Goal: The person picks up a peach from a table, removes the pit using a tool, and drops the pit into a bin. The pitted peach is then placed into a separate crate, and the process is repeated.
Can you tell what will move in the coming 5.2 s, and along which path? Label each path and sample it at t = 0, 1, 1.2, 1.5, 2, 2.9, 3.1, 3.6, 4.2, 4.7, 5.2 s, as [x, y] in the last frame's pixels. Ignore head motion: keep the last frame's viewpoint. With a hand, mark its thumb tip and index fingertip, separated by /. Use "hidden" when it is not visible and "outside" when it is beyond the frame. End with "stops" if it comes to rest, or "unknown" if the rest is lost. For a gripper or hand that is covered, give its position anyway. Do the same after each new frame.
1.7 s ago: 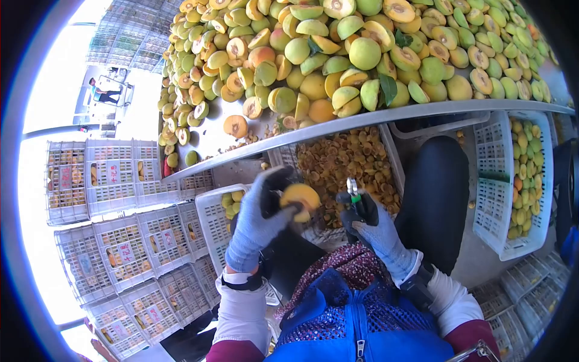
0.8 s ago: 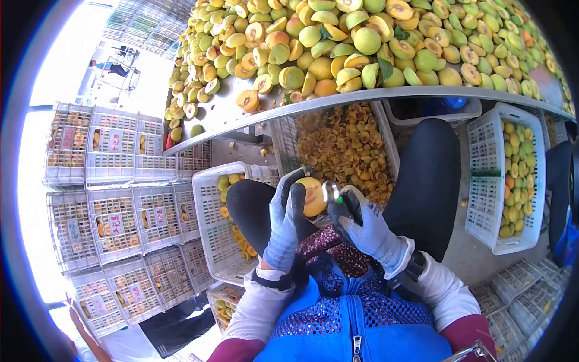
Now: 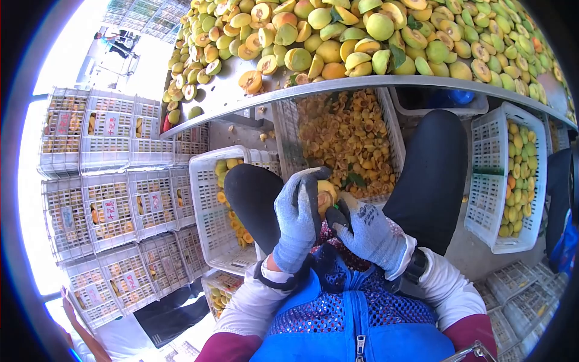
green-handled pitting tool: [334, 208] [336, 209] [336, 209] [336, 210] [345, 207] [356, 172] [358, 165] [341, 174] [338, 206] [342, 216] [347, 202]
yellow peach half: [325, 195] [329, 197] [331, 194] [337, 189] [342, 189] hidden hidden hidden hidden hidden hidden
orange peach half: [251, 81] [251, 81] [251, 81] [251, 81] [251, 81] [251, 81] [252, 78] [327, 172] [331, 193] [343, 193] [217, 187]
left hand: [311, 179]/[321, 173] [318, 183]/[327, 180] [321, 180]/[330, 177] [325, 175]/[335, 169] [341, 168]/[351, 170] [252, 79]/[234, 78] [259, 80]/[244, 75] [313, 153]/[326, 157] [318, 176]/[324, 175] [335, 176]/[343, 176] [205, 181]/[211, 175]
right hand: [331, 225]/[339, 206] [333, 222]/[335, 210] [338, 218]/[331, 211] [340, 200]/[333, 226] [350, 192]/[354, 220] [357, 169]/[343, 180] [360, 169]/[348, 170] [344, 189]/[349, 177] [335, 223]/[343, 208] [350, 201]/[350, 238] [355, 188]/[354, 221]

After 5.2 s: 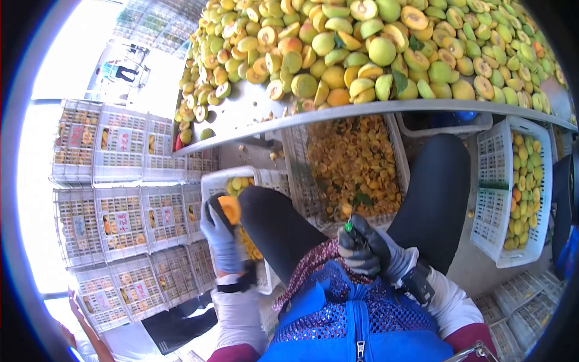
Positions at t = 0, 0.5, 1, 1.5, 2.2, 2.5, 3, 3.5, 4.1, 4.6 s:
green-handled pitting tool: [349, 228] [352, 206] [351, 194] [340, 223] [339, 245] [349, 224] [352, 203] [361, 197] [359, 197] [363, 182]
yellow-green peach half: [275, 90] [273, 89] [314, 178] [331, 215] [339, 222] [267, 214] hidden hidden hidden hidden
green peach half: [304, 86] [304, 86] [304, 86] [304, 86] [304, 86] [304, 86] [304, 86] [283, 101] [258, 111] [335, 180]
left hand: [218, 204]/[223, 199] [275, 91]/[258, 88] [307, 166]/[309, 161] [319, 199]/[332, 198] [330, 209]/[340, 204] [254, 196]/[262, 191] [303, 91]/[286, 81] [272, 107]/[267, 96] [268, 113]/[254, 99] [335, 197]/[336, 148]
right hand: [357, 215]/[355, 246] [358, 195]/[348, 226] [362, 195]/[345, 208] [338, 238]/[346, 229] [348, 232]/[338, 261] [357, 214]/[351, 246] [358, 193]/[347, 221] [367, 189]/[353, 214] [363, 188]/[352, 209] [360, 193]/[354, 186]

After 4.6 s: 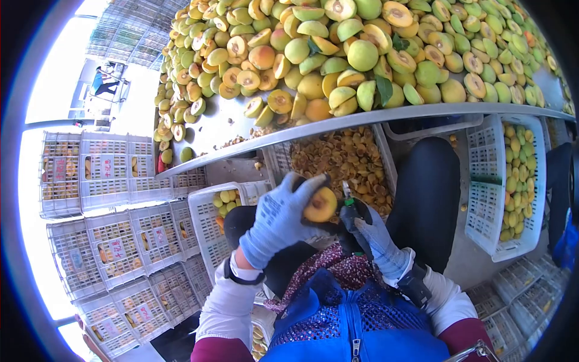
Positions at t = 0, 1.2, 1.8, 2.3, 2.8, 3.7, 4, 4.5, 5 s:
green-handled pitting tool: [349, 202] hidden [336, 246] [334, 223] [346, 198] [331, 256] stops
green peach half: [319, 205] [325, 245] [290, 237] hidden hidden hidden hidden hidden hidden
yellow-green peach half: [265, 116] [265, 116] [265, 116] [265, 116] [326, 201] [322, 244] [325, 243] [325, 243] [323, 249]
left hand: [321, 223]/[317, 173] [311, 239]/[321, 228] [264, 228]/[272, 221] [263, 117]/[250, 122] [318, 209]/[319, 171] [306, 238]/[317, 227] [317, 239]/[323, 231] [312, 236]/[319, 228] [316, 239]/[326, 234]
right hand: [346, 216]/[340, 206] [331, 270]/[328, 258] [344, 237]/[342, 265] [341, 213]/[333, 241] [344, 210]/[337, 205] [331, 269]/[330, 259] [332, 266]/[326, 256] [331, 265]/[327, 262] [331, 273]/[332, 260]

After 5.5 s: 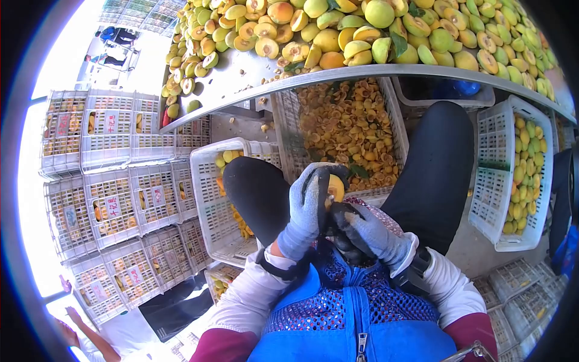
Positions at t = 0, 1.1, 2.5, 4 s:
green-handled pitting tool: hidden [364, 174] [350, 174] hidden
yellow-green peach half: [335, 189] [215, 175] hidden hidden
yellow peach half with pit: [294, 52] [294, 52] [325, 172] [336, 186]
left hand: [332, 177]/[340, 171] [201, 157]/[195, 157] [309, 155]/[325, 154] [325, 172]/[335, 171]
right hand: [336, 210]/[329, 217] [371, 163]/[353, 179] [345, 190]/[345, 176] [339, 216]/[331, 210]

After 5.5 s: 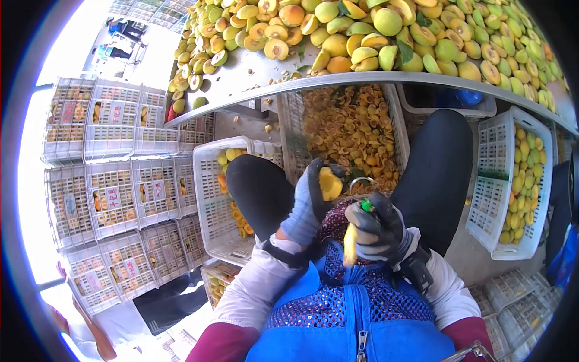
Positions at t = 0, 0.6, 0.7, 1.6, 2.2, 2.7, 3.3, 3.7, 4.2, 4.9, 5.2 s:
green-handled pitting tool: [365, 205] [332, 199] [333, 204] [321, 190] [357, 166] [354, 120] [331, 168] [330, 194] [334, 216] [333, 207] [333, 203]
yellow peach half with pit: [330, 184] [306, 201] [308, 204] [303, 211] hidden hidden hidden hidden hidden hidden hidden
pale yellow-green peach half: [276, 50] [276, 50] [276, 50] [276, 50] [276, 50] [282, 56] [319, 158] [318, 185] [325, 206] [328, 197] [323, 189]
left hand: [316, 158]/[336, 166] [302, 173]/[313, 164] [304, 175]/[315, 165] [304, 195]/[306, 172] [256, 114]/[250, 106] [286, 59]/[280, 51] [310, 144]/[312, 139] [307, 161]/[317, 163] [315, 187]/[318, 185] [315, 184]/[321, 179] [305, 175]/[321, 167]
right hand: [370, 190]/[366, 221] [341, 218]/[336, 192] [347, 218]/[334, 193] [347, 190]/[332, 172] [365, 167]/[348, 170] [352, 123]/[344, 124] [329, 186]/[338, 167] [329, 212]/[337, 195] [330, 229]/[333, 219] [334, 224]/[328, 217] [329, 221]/[333, 206]

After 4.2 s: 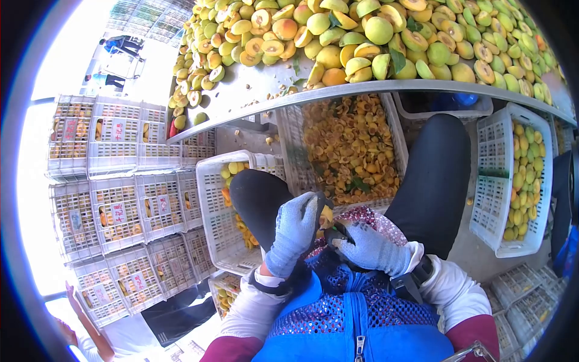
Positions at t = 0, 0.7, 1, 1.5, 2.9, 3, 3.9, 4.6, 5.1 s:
green-handled pitting tool: [335, 226] [334, 219] [333, 215] [335, 224] [357, 178] [362, 177] [340, 198] [335, 217] [344, 186]
pale yellow-green peach half: [326, 217] [328, 209] [322, 202] [329, 211] hidden hidden hidden hidden hidden
golden peach half: [316, 74] [316, 74] [316, 74] [316, 74] [316, 74] [316, 69] [329, 184] [335, 194] hidden
left hand: [315, 200]/[318, 198] [315, 197]/[321, 192] [304, 190]/[320, 181] [319, 198]/[323, 193] [317, 80]/[303, 66] [319, 74]/[309, 62] [309, 168]/[322, 164] [323, 180]/[334, 176] [218, 155]/[213, 155]
right hand: [331, 240]/[334, 229] [335, 234]/[329, 227] [330, 233]/[333, 218] [331, 238]/[337, 217] [358, 171]/[348, 190] [363, 175]/[352, 191] [338, 210]/[348, 197] [339, 205]/[331, 230] [347, 177]/[334, 201]

